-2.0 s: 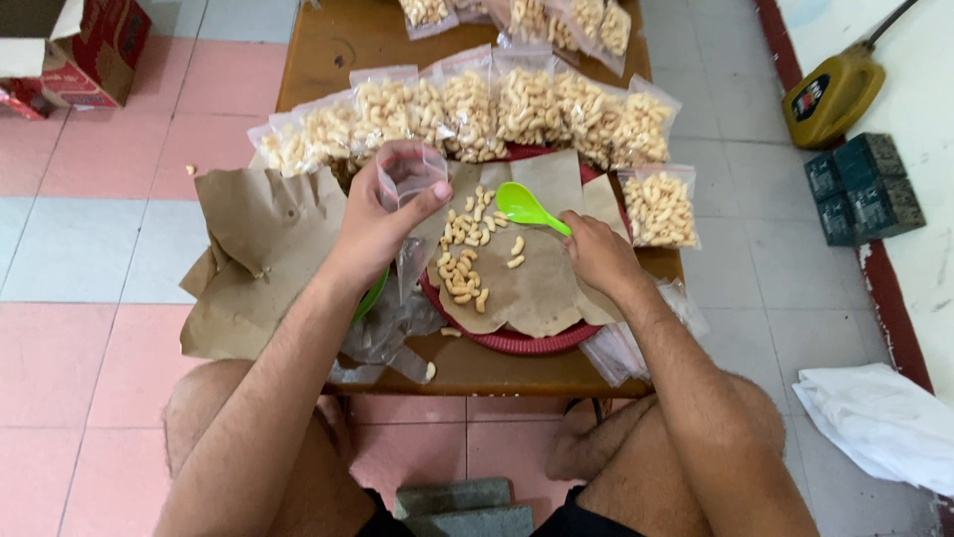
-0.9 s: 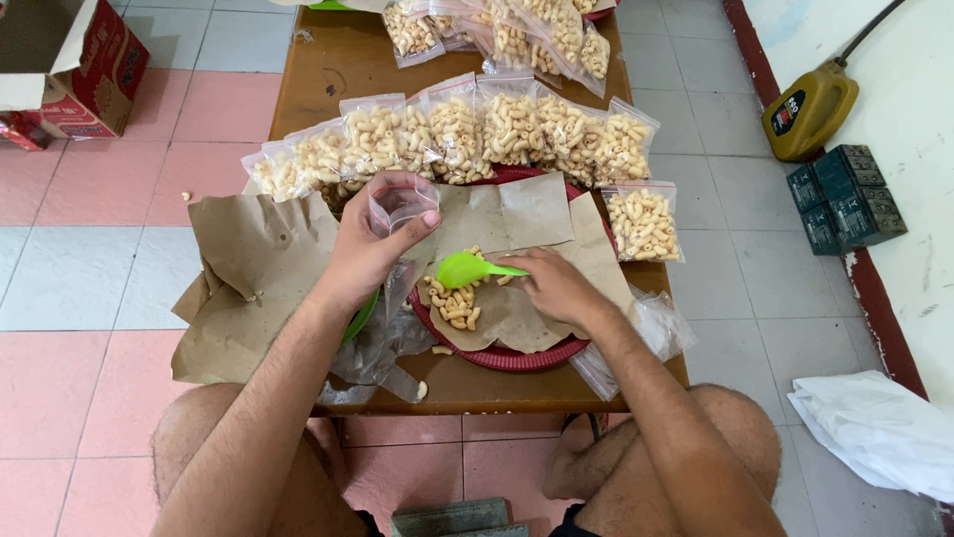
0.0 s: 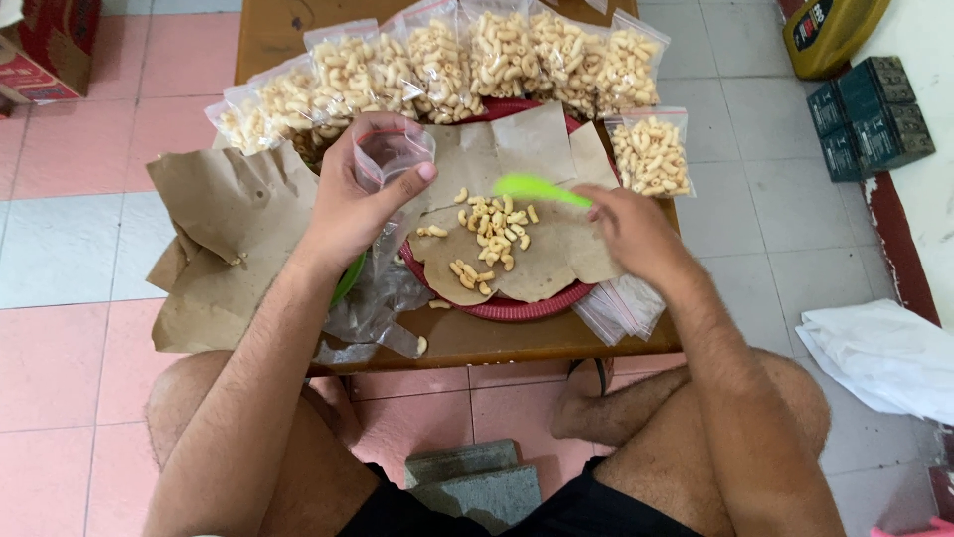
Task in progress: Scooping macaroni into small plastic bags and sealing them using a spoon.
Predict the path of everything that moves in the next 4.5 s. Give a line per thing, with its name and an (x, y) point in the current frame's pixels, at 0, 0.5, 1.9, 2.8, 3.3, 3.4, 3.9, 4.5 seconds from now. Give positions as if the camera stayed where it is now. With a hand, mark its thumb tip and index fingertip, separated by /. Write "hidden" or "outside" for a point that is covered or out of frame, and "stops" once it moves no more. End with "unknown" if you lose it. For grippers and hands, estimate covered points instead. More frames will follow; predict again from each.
green plastic spoon: (537, 189) (523, 220) (502, 260) (508, 223) (547, 155) (557, 171) (499, 202) (502, 265)
small clear zip bag: (394, 182) (441, 215) (447, 236) (470, 225) (441, 184) (428, 189) (412, 187) (414, 191)
loose macaroni pieces: (492, 233) (491, 249) (471, 258) (482, 218) (471, 241) (471, 241) (464, 238) (466, 273)
left hand: (438, 171)/(416, 129) (469, 246)/(456, 197) (462, 267)/(451, 216) (483, 241)/(463, 176) (472, 188)/(452, 142) (452, 170)/(441, 132) (441, 170)/(428, 123) (441, 175)/(433, 137)
right hand: (602, 220)/(569, 196) (589, 239)/(557, 225) (549, 264)/(527, 256) (550, 255)/(536, 228) (609, 215)/(594, 176) (611, 219)/(597, 182) (551, 220)/(526, 204) (560, 265)/(527, 255)

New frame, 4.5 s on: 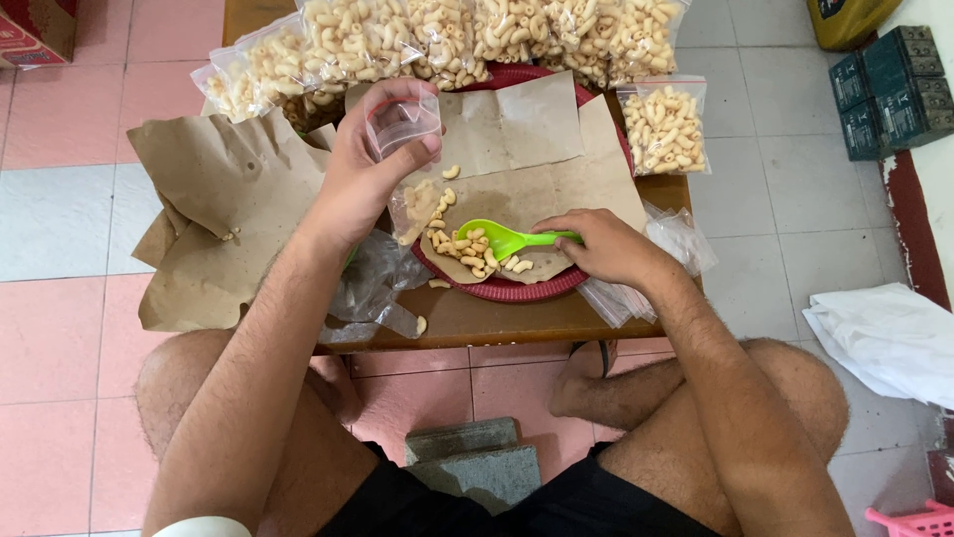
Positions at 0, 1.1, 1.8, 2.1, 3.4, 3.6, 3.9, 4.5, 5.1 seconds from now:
green plastic spoon: (504, 240) (513, 241) (523, 226) (541, 202) (521, 157) (505, 156) (510, 151) (536, 170) (473, 218)
small clear zip bag: (408, 160) (413, 159) (419, 156) (425, 157) (457, 181) (452, 178) (454, 170) (395, 143) (386, 145)
loose macaroni pieces: (465, 249) (476, 247) (481, 238) (503, 201) (481, 140) (466, 144) (469, 246) (469, 246) (483, 254)
left hand: (438, 141)/(429, 99) (445, 144)/(436, 102) (452, 157)/(445, 111) (457, 170)/(444, 111) (482, 199)/(461, 146) (486, 197)/(464, 150) (484, 193)/(463, 145) (425, 124)/(409, 79) (417, 121)/(400, 75)
right hand: (564, 241)/(530, 230) (570, 244)/(539, 230) (579, 234)/(551, 222) (605, 217)/(575, 196) (587, 202)/(556, 163) (579, 202)/(551, 165) (585, 201)/(559, 164) (584, 202)/(566, 171) (530, 211)/(496, 199)

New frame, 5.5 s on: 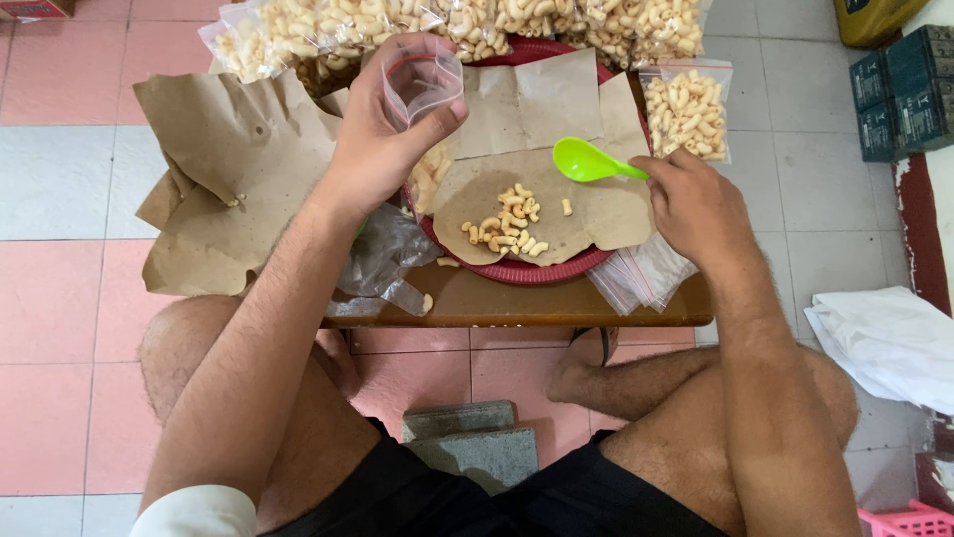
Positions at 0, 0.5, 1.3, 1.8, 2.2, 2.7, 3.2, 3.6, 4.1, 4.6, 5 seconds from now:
green plastic spoon: (593, 163) (518, 223) (587, 118) (538, 119) (544, 111) (607, 139) (559, 191) (560, 233) (517, 230) (552, 174) (575, 126)
small clear zip bag: (425, 119) (439, 129) (494, 147) (484, 147) (488, 142) (465, 152) (449, 140) (460, 144) (461, 143) (464, 137) (479, 151)
loose macaroni pieces: (508, 224) (499, 238) (549, 103) (506, 115) (514, 228) (514, 228) (514, 228) (518, 242) (489, 230) (521, 169) (532, 112)
left hand: (463, 104)/(452, 58) (478, 123)/(470, 74) (511, 173)/(500, 112) (517, 155)/(492, 95) (519, 154)/(498, 96) (449, 122)/(479, 61) (462, 141)/(487, 75) (488, 143)/(499, 81) (491, 136)/(497, 80) (488, 142)/(497, 88) (504, 170)/(508, 113)
right hand: (654, 186)/(633, 162) (584, 229)/(552, 215) (656, 170)/(629, 137) (613, 172)/(590, 133) (628, 164)/(598, 125) (664, 175)/(649, 142) (624, 198)/(596, 182) (632, 229)/(596, 222) (579, 233)/(555, 220) (613, 194)/(590, 172) (657, 175)/(622, 139)

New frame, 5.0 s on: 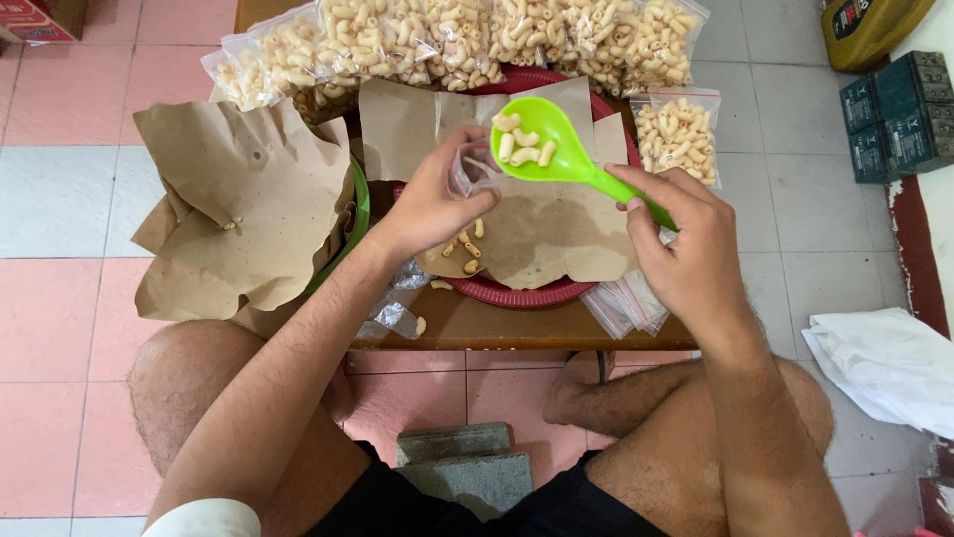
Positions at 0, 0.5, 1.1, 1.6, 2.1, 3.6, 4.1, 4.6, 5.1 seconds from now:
green plastic spoon: (563, 155) (545, 155) (564, 152) (480, 211) (532, 231) (513, 197) (561, 226) (564, 225) (564, 233)
small clear zip bag: (471, 178) (484, 193) (444, 167) (432, 155) (436, 159) (450, 175) stops
loose macaroni pieces: (520, 143) (504, 153) (459, 241) (459, 241) (498, 257) (497, 261) (528, 257) (532, 238) (529, 247)
left hand: (495, 197)/(500, 141) (490, 206)/(507, 162) (471, 165)/(478, 117) (459, 152)/(465, 102) (464, 156)/(471, 106) (473, 172)/(488, 128) (484, 175)/(496, 130) (480, 176)/(491, 129) (479, 174)/(488, 126)
right hand: (645, 203)/(610, 168) (629, 191)/(594, 161) (618, 193)/(606, 161) (531, 236)/(510, 207) (590, 243)/(565, 220) (561, 227)/(543, 196) (625, 244)/(597, 217) (624, 256)/(599, 218) (631, 250)/(604, 229)

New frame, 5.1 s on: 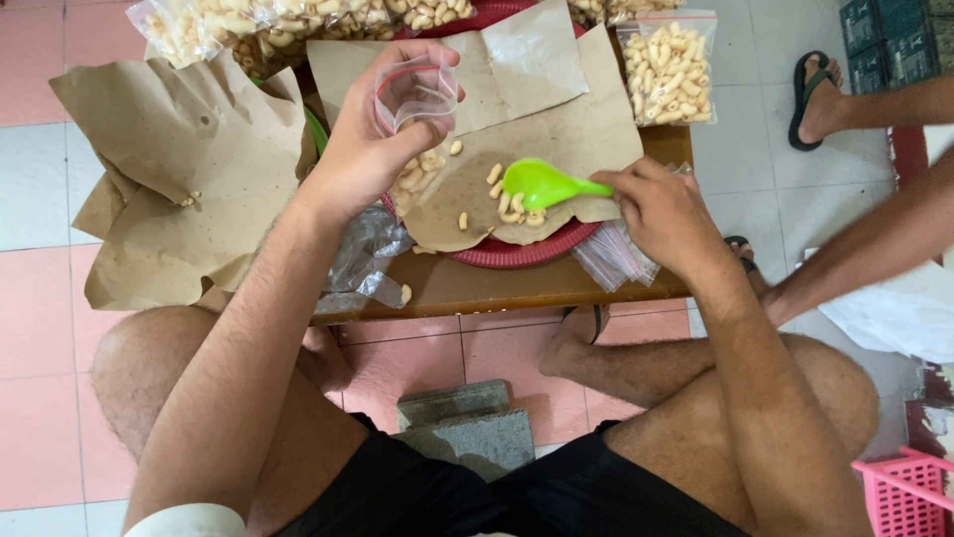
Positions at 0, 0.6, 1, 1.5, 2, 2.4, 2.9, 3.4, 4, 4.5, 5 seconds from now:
green plastic spoon: (550, 185) (523, 224) (535, 191) (541, 94) (554, 106) (490, 212) (557, 168) (500, 211) (530, 95) (566, 77) (474, 106)
small clear zip bag: (416, 125) (421, 130) (420, 131) (439, 130) (418, 113) (413, 109) (408, 105) (410, 108) (439, 134) (422, 119) (406, 110)
loose macaroni pieces: (513, 203) (489, 233) (499, 195) (482, 81) (461, 182) (461, 182) (461, 182) (465, 218) (479, 84) (457, 184) (457, 184)
left hand: (447, 123)/(452, 65) (449, 130)/(460, 72) (452, 124)/(460, 67) (466, 156)/(469, 82) (447, 127)/(453, 56) (436, 113)/(446, 59) (433, 109)/(444, 56) (432, 114)/(443, 56) (467, 159)/(475, 91) (451, 141)/(457, 62) (433, 115)/(443, 54)
right hand: (622, 198)/(592, 177) (589, 224)/(557, 214) (605, 203)/(573, 186) (634, 156)/(602, 109) (639, 144)/(613, 118) (572, 230)/(530, 201) (624, 184)/(602, 159) (564, 215)/(540, 200) (623, 163)/(593, 115) (632, 138)/(612, 99) (540, 120)/(496, 99)

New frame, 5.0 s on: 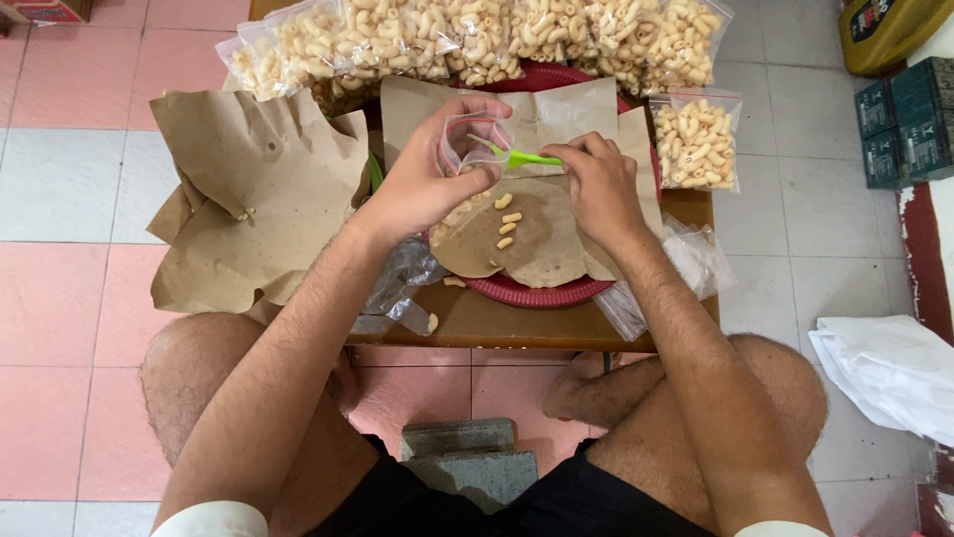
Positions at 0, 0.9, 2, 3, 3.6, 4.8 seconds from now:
green plastic spoon: (519, 157) (557, 202) (525, 241) (587, 128) (506, 230) (590, 153)
small clear zip bag: (471, 160) (477, 170) (480, 172) (485, 170) (476, 167) (489, 169)
loose macaroni pieces: (507, 222) (507, 222) (494, 254) (496, 253) (491, 255) (544, 150)
left hand: (494, 166)/(510, 117) (502, 177)/(517, 127) (504, 178)/(520, 127) (506, 190)/(521, 135) (498, 173)/(511, 125) (509, 193)/(517, 134)
right hand: (578, 175)/(540, 153) (623, 212)/(594, 194) (597, 252)/(564, 233) (672, 195)/(655, 147) (573, 227)/(543, 218) (677, 203)/(641, 169)

